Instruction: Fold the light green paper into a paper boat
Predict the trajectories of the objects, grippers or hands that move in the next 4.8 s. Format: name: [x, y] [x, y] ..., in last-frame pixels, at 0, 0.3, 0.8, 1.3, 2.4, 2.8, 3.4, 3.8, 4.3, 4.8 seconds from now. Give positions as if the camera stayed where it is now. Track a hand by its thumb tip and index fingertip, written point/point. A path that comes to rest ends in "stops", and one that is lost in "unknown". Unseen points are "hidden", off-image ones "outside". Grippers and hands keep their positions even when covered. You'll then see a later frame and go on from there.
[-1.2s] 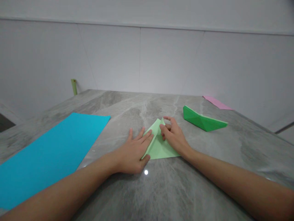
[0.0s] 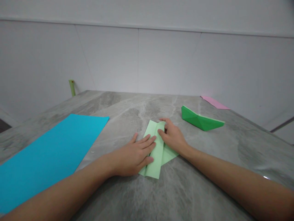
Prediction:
light green folded paper: [158, 149] [158, 150] [159, 159] [159, 159] [159, 175] [150, 165] [140, 153] [140, 153] [140, 155] [140, 156]
left hand: [153, 159]/[158, 145] [153, 160]/[160, 145] [154, 158]/[159, 155] [153, 159]/[157, 158] [151, 170]/[153, 178] unknown
right hand: [161, 130]/[159, 120] [162, 130]/[160, 120] [157, 134]/[154, 123] [153, 141]/[155, 118] [153, 141]/[156, 122] [160, 126]/[161, 118] [161, 139]/[151, 127] [157, 142]/[149, 139] [153, 143]/[148, 136] [152, 143]/[148, 137]

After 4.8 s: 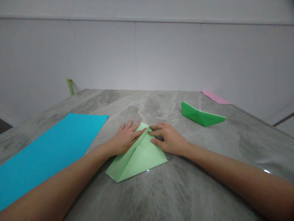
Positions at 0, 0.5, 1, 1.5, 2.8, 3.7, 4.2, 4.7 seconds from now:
light green folded paper: [139, 153] [141, 147] [146, 141] [148, 140] [154, 138] [158, 136] stops
left hand: [141, 141]/[147, 130] [139, 127]/[144, 131] [136, 136]/[139, 134] [136, 136]/[136, 138] [137, 136]/[136, 138] [143, 141]/[150, 128] [143, 143]/[153, 136] [142, 145]/[152, 140]
right hand: [151, 140]/[147, 134] [154, 136]/[154, 136] [152, 136]/[150, 135] [155, 133]/[156, 135] [154, 136]/[148, 135] [156, 138]/[146, 132] [155, 140]/[147, 134] [158, 146]/[146, 138]

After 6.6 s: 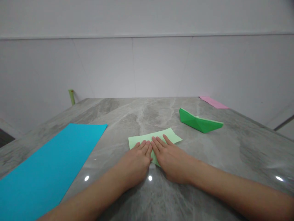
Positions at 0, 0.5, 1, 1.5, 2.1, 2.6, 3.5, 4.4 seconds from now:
light green folded paper: [153, 144] [155, 148] [156, 148] [151, 147] [152, 148] [156, 151] [140, 130] [142, 133]
left hand: [150, 158]/[153, 147] [144, 158]/[144, 152] [141, 153]/[137, 156] [132, 140]/[130, 135] [155, 169]/[155, 149] [144, 157]/[151, 143] [147, 140]/[147, 136] [140, 136]/[140, 134]
right hand: [162, 164]/[150, 144] [177, 161]/[161, 142] [181, 148]/[175, 144] [162, 146]/[165, 141] [159, 145]/[162, 144] [159, 147]/[157, 140] [159, 134]/[160, 122] [159, 145]/[157, 147]

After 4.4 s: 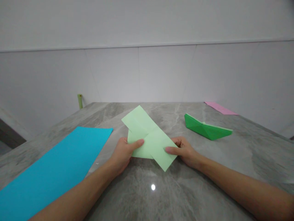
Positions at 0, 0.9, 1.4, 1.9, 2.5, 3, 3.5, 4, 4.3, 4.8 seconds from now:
light green folded paper: [148, 138] [164, 171] [163, 172] [165, 173] [164, 176] [164, 175] [165, 172] [166, 171] [164, 165] [158, 152]
left hand: [146, 141]/[146, 139] [156, 158]/[154, 167] [156, 161]/[155, 170] [156, 157]/[150, 170] [158, 162]/[150, 175] [157, 159]/[148, 173] [156, 154]/[149, 169] [156, 155]/[154, 163] [156, 160]/[153, 163] [152, 150]/[151, 151]
right hand: [165, 151]/[163, 154] [161, 160]/[157, 154] [161, 155]/[157, 150] [160, 154]/[157, 147] [164, 142]/[164, 147] [165, 140]/[166, 145] [162, 145]/[160, 145] [161, 147]/[159, 146] [159, 147]/[159, 149] [157, 152]/[158, 153]

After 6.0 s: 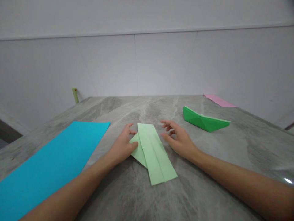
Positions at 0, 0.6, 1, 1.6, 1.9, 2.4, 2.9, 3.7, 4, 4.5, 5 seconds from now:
light green folded paper: [152, 152] [157, 153] [158, 154] [159, 159] [159, 164] [161, 168] stops
left hand: [137, 145]/[138, 128] [152, 158]/[160, 148] [148, 156]/[153, 149] [152, 165]/[155, 157] [150, 158]/[153, 140] [148, 159]/[146, 159] [149, 162]/[149, 160] [147, 163]/[155, 163] [146, 163]/[156, 164] [141, 173]/[155, 166] [152, 185]/[148, 178]
right hand: [162, 134]/[160, 124] [159, 136]/[156, 140] [158, 141]/[158, 143] [160, 149]/[162, 150] [167, 152]/[170, 155] [166, 152]/[168, 158] [161, 153]/[163, 157] [164, 153]/[161, 159] [163, 155]/[161, 162] [163, 162]/[159, 165] [171, 181]/[167, 173]

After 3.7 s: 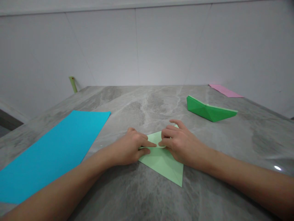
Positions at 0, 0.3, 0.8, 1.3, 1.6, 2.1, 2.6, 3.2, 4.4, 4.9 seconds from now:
light green folded paper: [164, 155] [164, 156] [165, 157] [166, 156] [164, 157] [164, 156] [164, 153] [160, 152] [154, 148] [153, 144]
left hand: [150, 151]/[157, 151] [149, 151]/[158, 152] [144, 160]/[157, 154] [155, 172]/[151, 165] [155, 168]/[146, 167] [146, 164]/[137, 168] [159, 153]/[148, 145] [154, 156]/[157, 147] [144, 139]/[145, 140] [153, 156]/[155, 135]
right hand: [167, 142]/[163, 148] [165, 144]/[163, 150] [166, 150]/[162, 153] [174, 168]/[170, 160] [177, 165]/[176, 161] [186, 157]/[187, 155] [192, 139]/[189, 137] [164, 153]/[162, 148] [165, 138]/[164, 139] [155, 156]/[152, 140]

